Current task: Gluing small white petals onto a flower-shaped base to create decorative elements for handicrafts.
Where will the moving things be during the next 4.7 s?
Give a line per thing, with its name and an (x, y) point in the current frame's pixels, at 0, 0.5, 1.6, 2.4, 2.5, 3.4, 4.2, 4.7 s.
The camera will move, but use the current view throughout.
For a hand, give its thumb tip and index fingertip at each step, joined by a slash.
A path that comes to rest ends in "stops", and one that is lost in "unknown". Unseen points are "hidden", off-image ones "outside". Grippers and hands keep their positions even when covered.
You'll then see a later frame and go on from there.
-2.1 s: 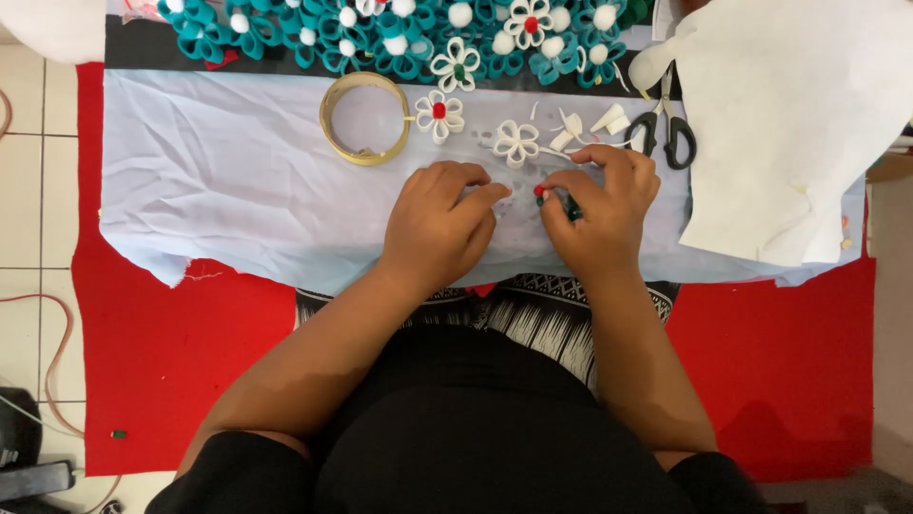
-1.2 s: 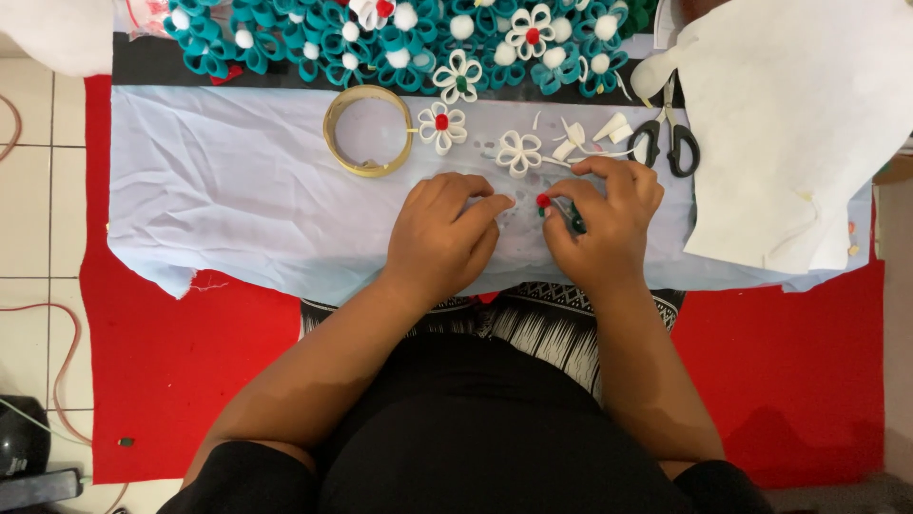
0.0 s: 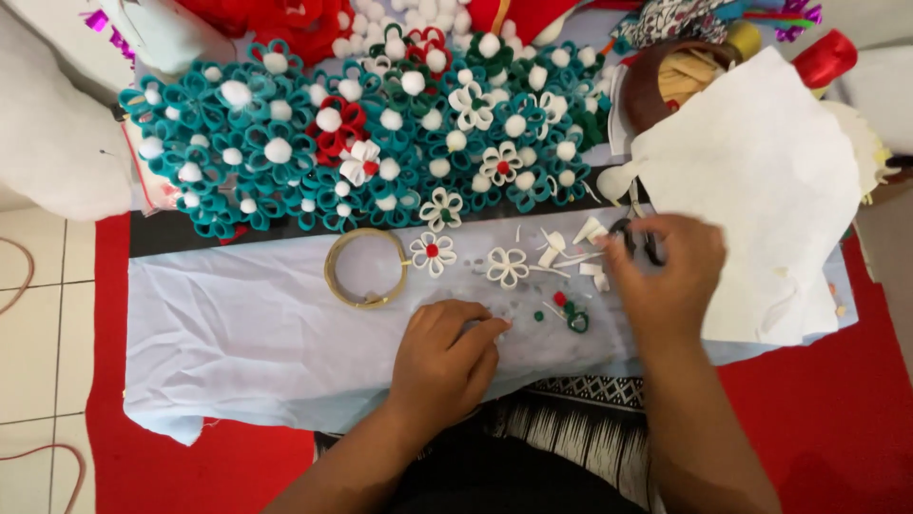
small white glue bottle: (615, 181) (598, 217) (556, 262) (558, 266) (559, 267) (562, 270) (593, 231) (626, 181)
left hand: (486, 336)/(503, 323) (487, 327)/(506, 321) (489, 327)/(506, 322) (510, 338)/(517, 321) (511, 339)/(518, 321) (514, 338)/(518, 322) (511, 337)/(515, 323) (504, 334)/(511, 320)
right hand: (601, 236)/(632, 231) (584, 221)/(607, 213) (553, 263)/(559, 253) (551, 266)/(559, 255) (552, 266)/(558, 256) (556, 268)/(561, 259) (593, 241)/(598, 222) (622, 194)/(641, 188)

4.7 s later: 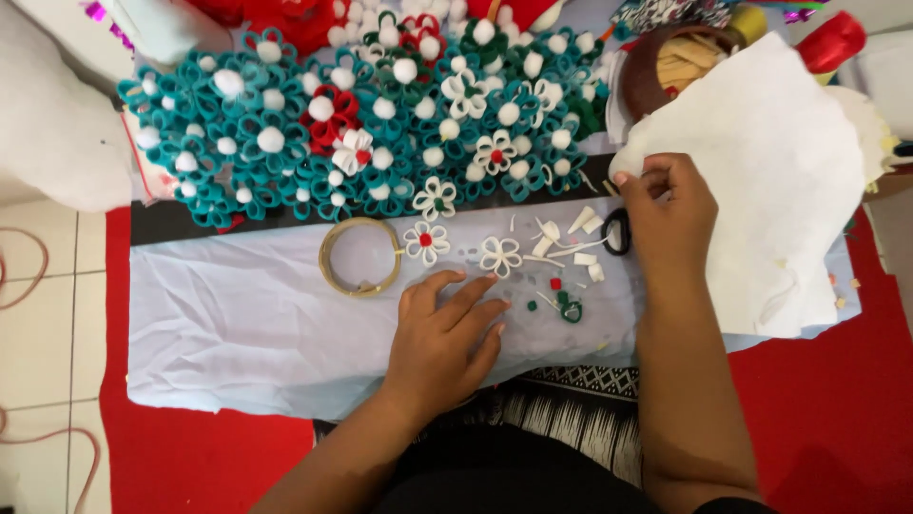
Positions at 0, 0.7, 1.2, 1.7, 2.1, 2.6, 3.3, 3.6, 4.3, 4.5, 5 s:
small red felt flower center: (555, 284) (555, 284) (563, 290) (571, 297) (561, 284) (533, 251) (506, 252) stops
left hand: (498, 318)/(506, 304) (490, 318)/(498, 310) (489, 319)/(496, 313) (486, 318)/(494, 313) (487, 318)/(495, 312) (485, 314)/(492, 312) (494, 322)/(501, 309) (499, 326)/(505, 312) (502, 328)/(508, 309) (510, 337)/(519, 310) (513, 333)/(519, 304)
right hand: (621, 178)/(641, 171) (621, 195)/(643, 172) (554, 282)/(574, 283) (571, 302)/(570, 284) (574, 286)/(569, 274) (531, 257)/(528, 242) (511, 247)/(509, 235) (508, 253)/(509, 237) (529, 242)/(518, 230) (545, 231)/(520, 244) (541, 235)/(512, 250)

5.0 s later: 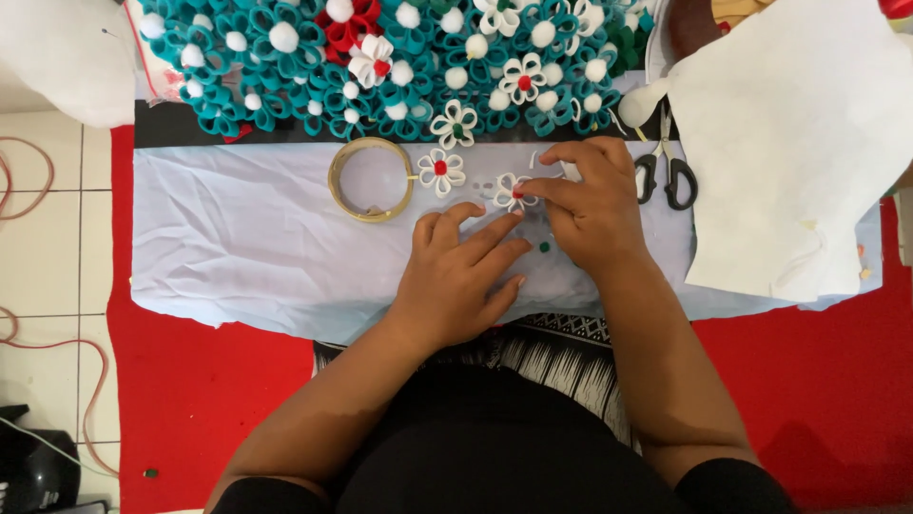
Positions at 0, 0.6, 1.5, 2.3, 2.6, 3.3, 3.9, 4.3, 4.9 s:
small red felt flower center: (518, 193) (519, 190) (515, 193) (518, 189) (499, 162) (487, 165) stops
white felt loop flower: (514, 193) (514, 193) (511, 195) (514, 192) (493, 167) (485, 168) stops
left hand: (518, 271)/(528, 241) (511, 259)/(515, 243) (497, 256)/(502, 235) (495, 260)/(498, 247) (489, 258)/(495, 254) (489, 253)/(500, 254) (493, 266)/(506, 267) (496, 262)/(509, 263) (509, 266)/(513, 262)
right hand: (558, 171)/(526, 186) (558, 168)/(540, 167) (527, 193)/(535, 190) (524, 183)/(532, 183) (505, 155)/(512, 157) (597, 130)/(592, 118) (685, 156)/(633, 190) (677, 142)/(676, 135) (668, 148)/(665, 142)

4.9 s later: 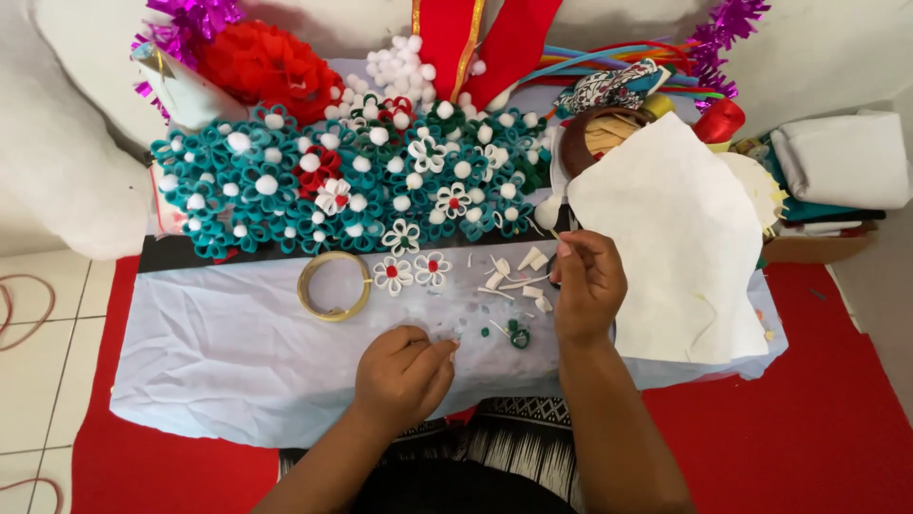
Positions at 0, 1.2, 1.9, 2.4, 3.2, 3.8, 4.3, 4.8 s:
left hand: (449, 348)/(451, 344) (452, 351)/(455, 345) (452, 350)/(456, 345) (452, 348)/(457, 344) (466, 365)/(474, 346) (485, 257)/(508, 195) (480, 222)/(496, 189) (492, 244)/(522, 205)
right hand: (566, 244)/(563, 239) (547, 255)/(557, 261) (529, 270)/(545, 287) (531, 265)/(549, 285) (521, 262)/(536, 270) (529, 260)/(535, 269) (510, 236)/(524, 217) (488, 265)/(503, 196)

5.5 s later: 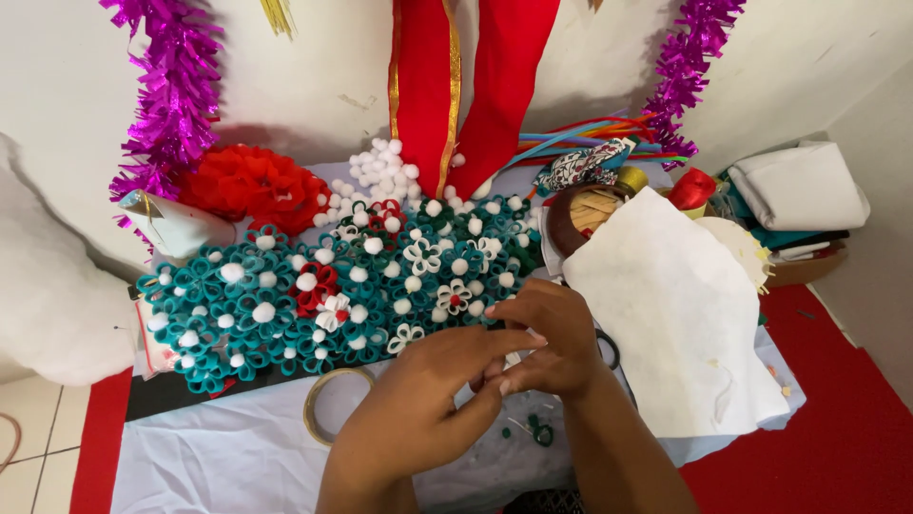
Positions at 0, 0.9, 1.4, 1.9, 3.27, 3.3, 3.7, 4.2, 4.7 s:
left hand: (506, 381)/(541, 346) (499, 379)/(540, 358) (524, 373)/(543, 363) (533, 414)/(558, 377) (545, 470)/(567, 389) (545, 467)/(566, 389) (529, 419)/(548, 355) (522, 394)/(550, 325) (495, 429)/(471, 426)
right hand: (502, 392)/(487, 317) (498, 391)/(488, 326) (518, 381)/(499, 324) (555, 384)/(570, 386) (553, 446)/(746, 385) (549, 442)/(748, 393) (528, 426)/(698, 403) (532, 403)/(607, 348) (596, 401)/(636, 429)

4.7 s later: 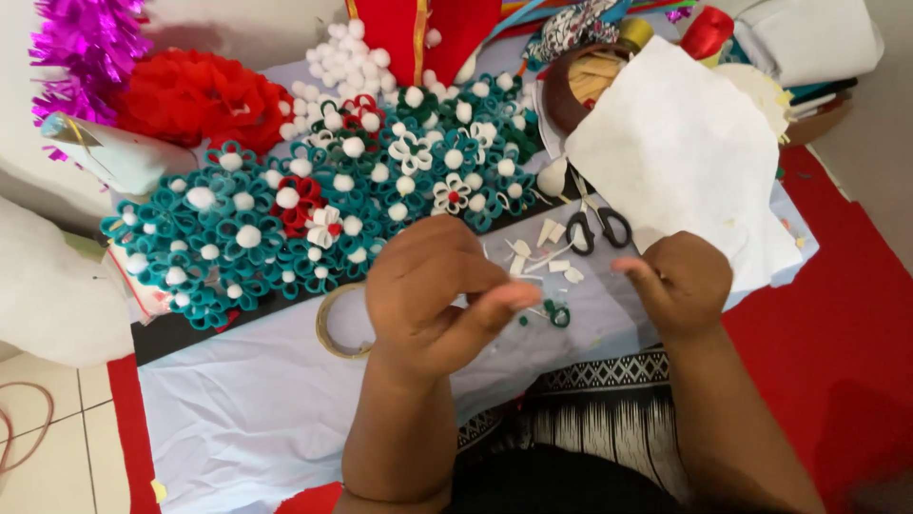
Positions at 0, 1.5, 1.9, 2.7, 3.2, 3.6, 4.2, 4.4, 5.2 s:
small white felt petal: (559, 266) (630, 247) (601, 241) (561, 234) (584, 228) (517, 281) (483, 309) (480, 309) (473, 316)
small white felt petal: (516, 266) (516, 266) (498, 276) (473, 291) (483, 290) (491, 289) (495, 284) (499, 284) (496, 294)
left hand: (536, 289)/(506, 295) (447, 234)/(457, 269) (494, 231)/(510, 218) (476, 297)/(470, 285) (470, 296)/(468, 292) (475, 297)/(480, 289) (481, 293)/(489, 288) (482, 295)/(490, 290) (492, 300)/(489, 290)
right hand: (619, 269)/(658, 292) (671, 243)/(663, 231) (515, 299)/(500, 278) (572, 217)/(582, 210) (601, 201)/(613, 194) (539, 260)/(540, 245) (521, 290)/(509, 283) (506, 295)/(503, 275) (509, 303)/(522, 298)

